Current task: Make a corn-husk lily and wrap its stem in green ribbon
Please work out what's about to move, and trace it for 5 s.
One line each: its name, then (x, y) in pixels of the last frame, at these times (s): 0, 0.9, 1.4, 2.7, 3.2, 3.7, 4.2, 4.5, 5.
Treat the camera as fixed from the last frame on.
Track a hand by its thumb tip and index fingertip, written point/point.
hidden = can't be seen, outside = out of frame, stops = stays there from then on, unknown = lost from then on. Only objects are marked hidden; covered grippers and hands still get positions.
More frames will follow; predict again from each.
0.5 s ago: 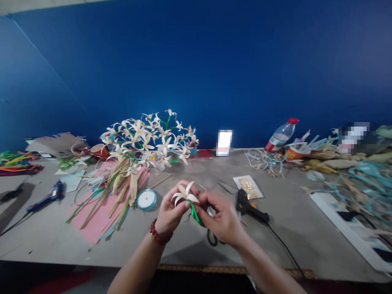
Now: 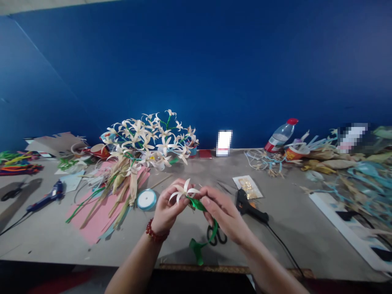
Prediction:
white corn-husk lily: (185, 194) (187, 195) (186, 193) (181, 190) (185, 192) (185, 195) (184, 197) (185, 197) (181, 205)
green ribbon strip: (206, 219) (207, 202) (201, 201) (190, 202) (196, 214) (206, 203) (203, 215) (201, 207) (204, 227)
left hand: (188, 198)/(188, 199) (189, 202)/(188, 197) (188, 198)/(189, 194) (186, 195)/(183, 189) (189, 198)/(188, 194) (188, 202)/(187, 198) (186, 205)/(187, 204) (186, 205)/(188, 202) (187, 208)/(184, 210)
right hand: (200, 197)/(198, 204) (197, 198)/(200, 199) (206, 202)/(194, 199) (202, 206)/(188, 195) (196, 197)/(197, 196) (198, 201)/(204, 205) (202, 202)/(210, 209) (202, 204)/(201, 196) (200, 221)/(194, 224)

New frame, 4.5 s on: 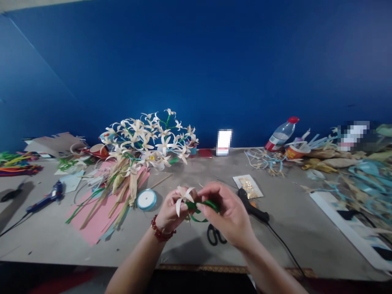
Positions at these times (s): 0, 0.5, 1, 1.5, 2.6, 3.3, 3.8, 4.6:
white corn-husk lily: (184, 198) (181, 206) (183, 206) (186, 199) (186, 200) (186, 198) (183, 201) (182, 229)
green ribbon strip: (201, 207) (203, 228) (211, 220) (201, 211) (205, 210) (206, 206) (203, 213) (205, 244)
left hand: (186, 205)/(187, 203) (186, 209)/(184, 211) (187, 213)/(186, 209) (189, 206)/(191, 200) (190, 205)/(190, 200) (190, 203)/(191, 202) (190, 209)/(190, 203) (189, 239)/(190, 231)
right hand: (202, 205)/(201, 197) (200, 222)/(194, 225) (200, 212)/(202, 216) (195, 209)/(197, 205) (196, 207)/(196, 208) (196, 203)/(198, 206) (195, 211)/(193, 207) (198, 244)/(196, 238)

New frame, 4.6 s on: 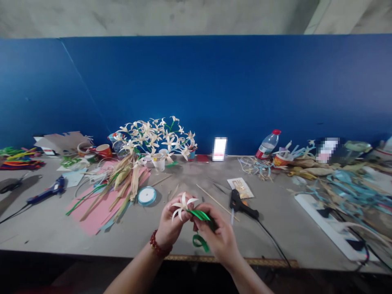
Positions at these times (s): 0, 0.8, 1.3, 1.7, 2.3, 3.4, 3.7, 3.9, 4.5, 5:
white corn-husk lily: (184, 207) (181, 204) (180, 214) (185, 204) (189, 191) (194, 186) (190, 182) stops
green ribbon strip: (202, 218) (197, 220) (196, 234) (200, 223) (200, 214) (205, 197) (203, 186) (199, 191) (197, 193) (197, 196)
left hand: (189, 213)/(190, 210) (187, 213)/(185, 211) (187, 221)/(183, 217) (192, 211)/(188, 209) (195, 196)/(193, 196) (196, 191)/(194, 191) (193, 187)/(189, 187) stops
right hand: (197, 217)/(194, 215) (198, 224)/(196, 224) (197, 213)/(190, 217) (193, 209)/(197, 219) (202, 201)/(197, 203) (206, 186)/(206, 189) (209, 182)/(208, 179) (215, 177)/(209, 175) (211, 182)/(211, 186) (215, 178)/(220, 190)

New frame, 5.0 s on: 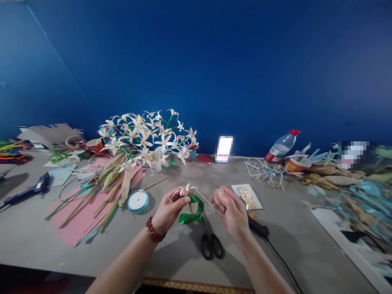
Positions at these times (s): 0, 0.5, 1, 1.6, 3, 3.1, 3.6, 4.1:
white corn-husk lily: (186, 191) (186, 191) (185, 191) (190, 201) (195, 224) (196, 224) (197, 224) (187, 221)
green ribbon strip: (194, 212) (194, 210) (192, 212) (196, 218) (201, 232) (203, 234) (205, 233) (199, 230)
left hand: (189, 199)/(185, 198) (189, 200)/(185, 198) (189, 199)/(184, 197) (193, 207)/(191, 207) (199, 232)/(199, 233) (200, 236)/(198, 235) (200, 232)/(199, 231) (192, 229)/(190, 227)
right hand: (218, 190)/(225, 206) (213, 190)/(211, 194) (223, 190)/(228, 203) (217, 208)/(212, 207) (206, 234)/(207, 213) (205, 236)/(206, 215) (198, 233)/(201, 216) (192, 232)/(194, 216)

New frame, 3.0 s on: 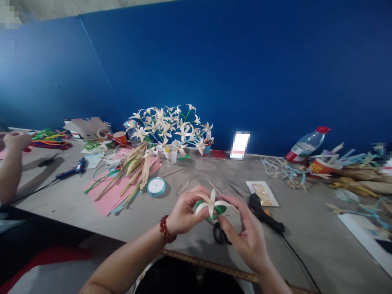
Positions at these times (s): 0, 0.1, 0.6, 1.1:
white corn-husk lily: (211, 205) (212, 205) (213, 206) (204, 201)
left hand: (215, 211)/(215, 212) (216, 213)/(214, 213) (216, 212)/(215, 211) (209, 208)/(207, 207)
right hand: (221, 216)/(222, 198) (220, 218)/(221, 199) (214, 214)/(217, 200) (209, 211)/(210, 199)

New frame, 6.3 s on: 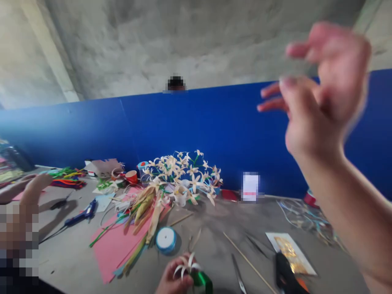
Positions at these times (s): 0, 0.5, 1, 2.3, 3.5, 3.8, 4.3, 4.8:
white corn-husk lily: (187, 268) (236, 265) (228, 257) (224, 252) (227, 258) (224, 258) (226, 257) (226, 264)
green ribbon strip: (202, 281) (254, 287) (252, 271) (246, 268) (248, 274) (248, 274) (253, 286) (252, 276)
left hand: (190, 277)/(189, 272) (242, 278)/(238, 277) (236, 268)/(232, 265) (231, 265)/(230, 256) (233, 269)/(228, 265) (232, 268)/(228, 265) (235, 267)/(229, 261) (235, 277)/(227, 269)
right hand: (309, 116)/(320, 74) (253, 293)/(248, 269) (252, 275)/(252, 272) (238, 270)/(239, 265) (237, 273)/(239, 270) (240, 269)/(237, 270) (241, 278)/(242, 278) (243, 268)/(254, 285)

